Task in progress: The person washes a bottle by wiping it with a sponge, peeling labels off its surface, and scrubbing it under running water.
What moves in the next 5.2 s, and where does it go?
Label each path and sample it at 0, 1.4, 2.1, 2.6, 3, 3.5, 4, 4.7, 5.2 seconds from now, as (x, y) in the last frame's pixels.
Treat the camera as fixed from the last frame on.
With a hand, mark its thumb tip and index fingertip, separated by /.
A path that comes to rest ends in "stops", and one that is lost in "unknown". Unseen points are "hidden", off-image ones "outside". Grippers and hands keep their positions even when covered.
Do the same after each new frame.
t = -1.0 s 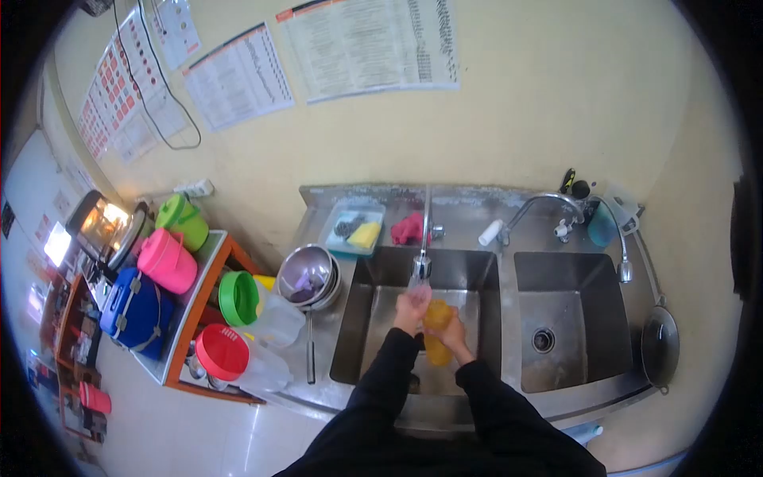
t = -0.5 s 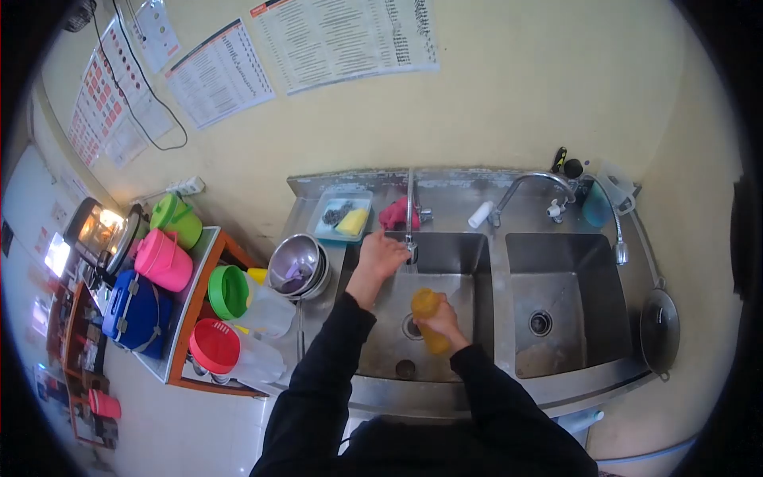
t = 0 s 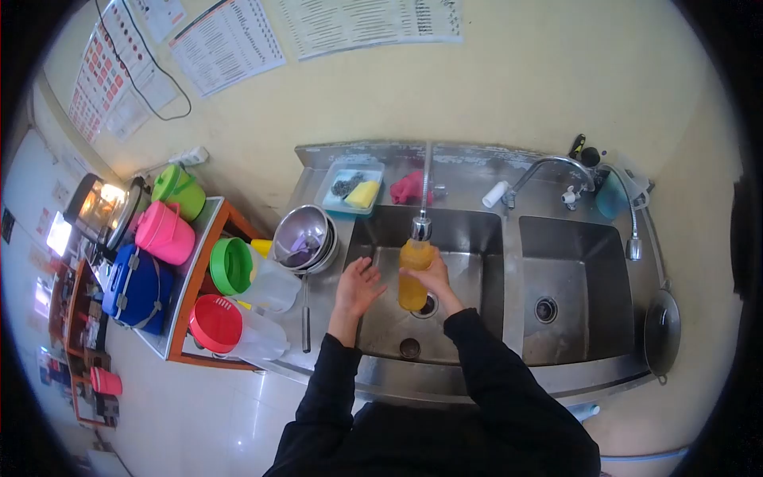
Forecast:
left hand: (359, 258)/(371, 259) (400, 308)/(384, 287) (393, 306)/(384, 292) (411, 300)/(387, 276) (420, 291)/(402, 261) (403, 294)/(396, 262) (424, 290)/(408, 263) (418, 288)/(397, 256) (387, 297)/(385, 280)
right hand: (403, 270)/(425, 247) (406, 273)/(404, 264) (405, 275)/(423, 252) (407, 271)/(431, 246) (411, 268)/(427, 240) (427, 289)/(430, 283) (412, 280)/(427, 247) (407, 271)/(428, 244) (406, 268)/(430, 242)

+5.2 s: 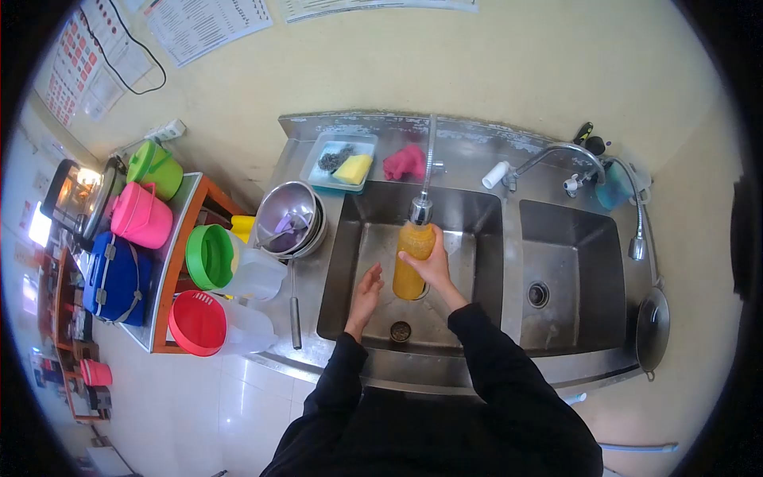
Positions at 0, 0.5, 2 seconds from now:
yellow-orange plastic bottle: (412, 260) (411, 260) (430, 273)
right hand: (403, 254)/(429, 225) (403, 253)/(430, 225) (420, 263)/(444, 244)

